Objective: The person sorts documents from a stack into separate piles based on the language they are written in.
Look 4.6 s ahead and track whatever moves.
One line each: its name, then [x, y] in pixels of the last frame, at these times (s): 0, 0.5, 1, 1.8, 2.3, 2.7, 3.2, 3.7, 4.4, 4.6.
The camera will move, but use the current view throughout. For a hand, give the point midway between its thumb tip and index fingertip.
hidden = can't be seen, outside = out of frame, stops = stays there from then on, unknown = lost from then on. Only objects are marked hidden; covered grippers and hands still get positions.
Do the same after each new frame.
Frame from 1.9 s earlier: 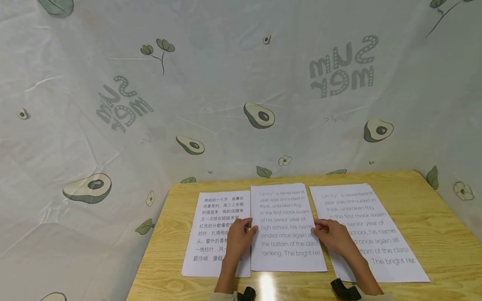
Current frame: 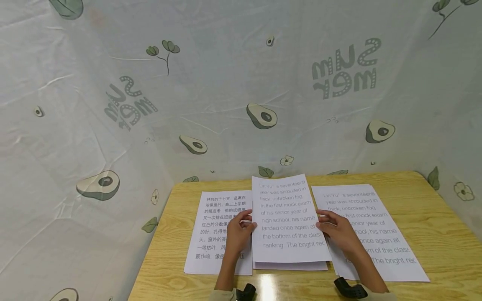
white sheet with English text: [287, 217] [297, 218] [318, 219] [350, 222] [363, 226] stops
left hand: [259, 217] [270, 218] [289, 219] [320, 222] [331, 224] [333, 226] [329, 222] [305, 219] [269, 215] [263, 215]
right hand: [320, 217] [331, 218] [354, 218] [385, 220] [398, 222] [401, 226] [406, 225] [382, 220] [330, 218] [325, 219]

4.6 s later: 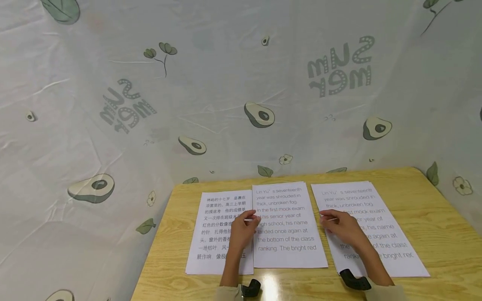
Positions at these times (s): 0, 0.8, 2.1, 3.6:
white sheet with English text: [285, 222] [286, 223] [289, 222] [303, 217]
left hand: [263, 215] [261, 220] [266, 218] [273, 216]
right hand: [325, 217] [319, 221] [319, 218] [337, 215]

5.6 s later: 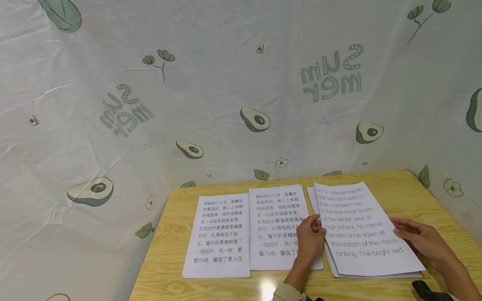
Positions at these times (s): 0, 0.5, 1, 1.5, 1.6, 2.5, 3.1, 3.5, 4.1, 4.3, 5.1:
left hand: [327, 222] [319, 217] [288, 216] [262, 217] [259, 217] [255, 221] [257, 223] [257, 223] [261, 221] stops

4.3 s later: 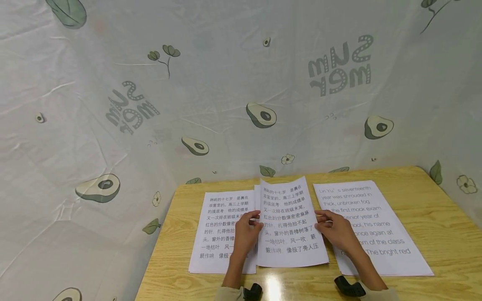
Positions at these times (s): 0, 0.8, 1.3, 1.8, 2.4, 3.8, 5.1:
white sheet with Chinese text: [289, 221] [292, 219] [290, 214] [269, 213] [239, 220] [224, 230] [224, 230]
left hand: [266, 218] [265, 214] [260, 212] [241, 212] [215, 218] [200, 222] [261, 214]
right hand: [319, 219] [324, 217] [324, 213] [305, 212] [273, 220] [262, 225] [325, 216]

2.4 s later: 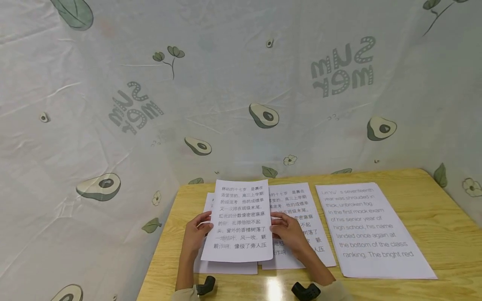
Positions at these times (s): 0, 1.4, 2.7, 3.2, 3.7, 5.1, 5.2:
white sheet with Chinese text: [240, 220] [226, 230] stops
left hand: [217, 219] [202, 222] [263, 215] [265, 217] [266, 218] [262, 211] [260, 211]
right hand: [275, 221] [263, 226] [327, 217] [327, 220] [325, 220] [324, 215] [323, 214]

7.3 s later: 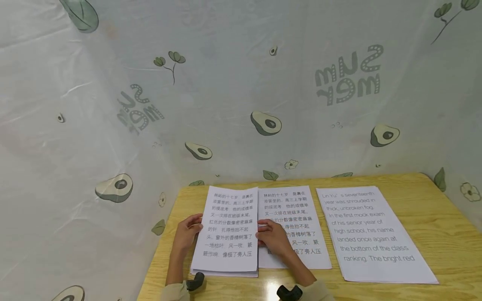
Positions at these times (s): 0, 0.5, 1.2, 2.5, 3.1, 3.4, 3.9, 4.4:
white sheet with Chinese text: [291, 226] [291, 226] [291, 226] [291, 226] [291, 226] [295, 220] [296, 219] [295, 214]
left hand: [207, 220] [206, 221] [206, 219] [264, 214] [265, 218] [266, 219] [268, 217] [265, 215]
right hand: [261, 228] [258, 230] [276, 228] [327, 218] [326, 221] [324, 221] [324, 219] [325, 215]

